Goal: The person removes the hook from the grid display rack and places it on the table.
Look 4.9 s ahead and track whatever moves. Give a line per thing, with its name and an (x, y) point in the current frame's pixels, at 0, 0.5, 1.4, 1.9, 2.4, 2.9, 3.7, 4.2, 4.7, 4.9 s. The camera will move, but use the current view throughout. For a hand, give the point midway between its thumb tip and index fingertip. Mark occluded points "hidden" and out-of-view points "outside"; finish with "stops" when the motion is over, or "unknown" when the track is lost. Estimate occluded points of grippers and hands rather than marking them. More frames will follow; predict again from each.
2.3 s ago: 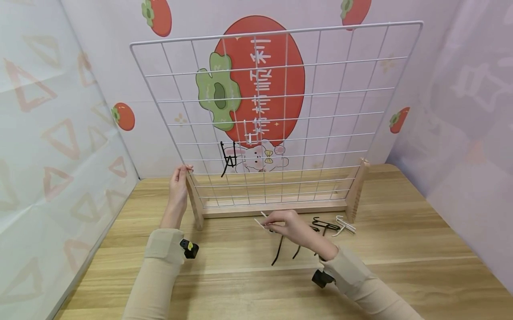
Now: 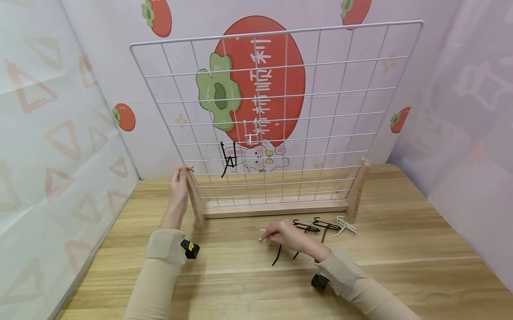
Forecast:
right hand: (264, 241) (263, 244) (262, 250) (261, 251) (259, 250) (258, 243) (258, 225) (260, 215) (259, 199) (259, 194)

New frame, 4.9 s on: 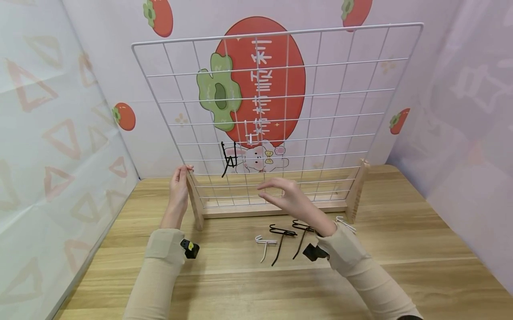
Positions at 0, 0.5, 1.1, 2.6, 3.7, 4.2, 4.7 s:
right hand: (259, 194) (259, 177) (257, 157) (248, 144) (247, 139) stops

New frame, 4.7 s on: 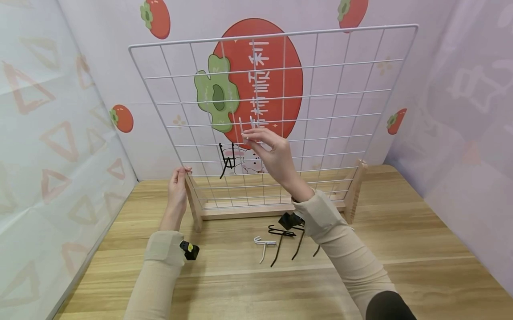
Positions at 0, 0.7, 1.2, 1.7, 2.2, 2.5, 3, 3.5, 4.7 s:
small white hook: (246, 133) (245, 143) (248, 152) (248, 160) (249, 167) (251, 173) (249, 181) (249, 190) (247, 212)
right hand: (245, 140) (246, 150) (249, 159) (251, 168) (253, 175) (254, 179) (254, 188) (252, 195) (248, 212)

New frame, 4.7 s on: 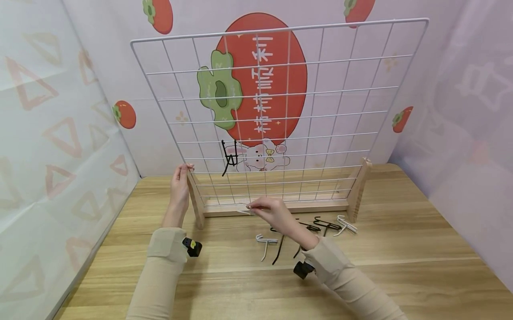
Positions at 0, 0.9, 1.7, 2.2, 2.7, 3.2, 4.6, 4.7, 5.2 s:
small white hook: (249, 210) (248, 225) (248, 228) (247, 229) (247, 230) (245, 234) (245, 239) stops
right hand: (250, 210) (246, 225) (247, 228) (246, 232) (245, 235) (243, 236) (242, 206) (241, 203) (238, 188)

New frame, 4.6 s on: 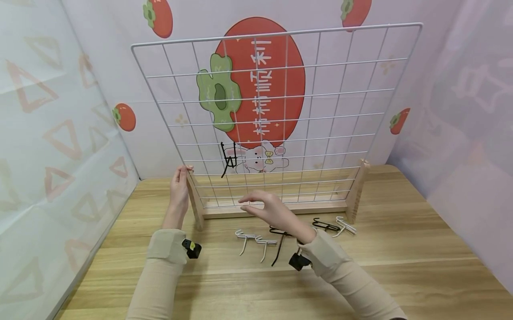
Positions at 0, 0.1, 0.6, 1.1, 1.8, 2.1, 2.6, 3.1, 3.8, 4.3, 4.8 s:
right hand: (241, 207) (240, 204) (237, 189) (234, 181) (226, 176) (223, 177) (221, 177) (221, 176) (219, 172) (219, 168) (220, 162)

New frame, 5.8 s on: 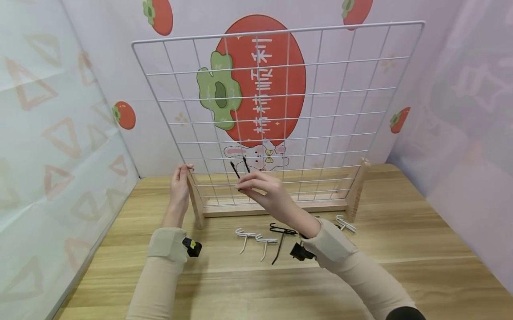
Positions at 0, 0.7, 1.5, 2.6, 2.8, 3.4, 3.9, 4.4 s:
long black hook: (242, 176) (267, 195) (292, 205) (329, 230) (333, 235) (336, 247) stops
right hand: (238, 191) (263, 210) (287, 222) (326, 247) (329, 252) (331, 263) (329, 264) (328, 266)

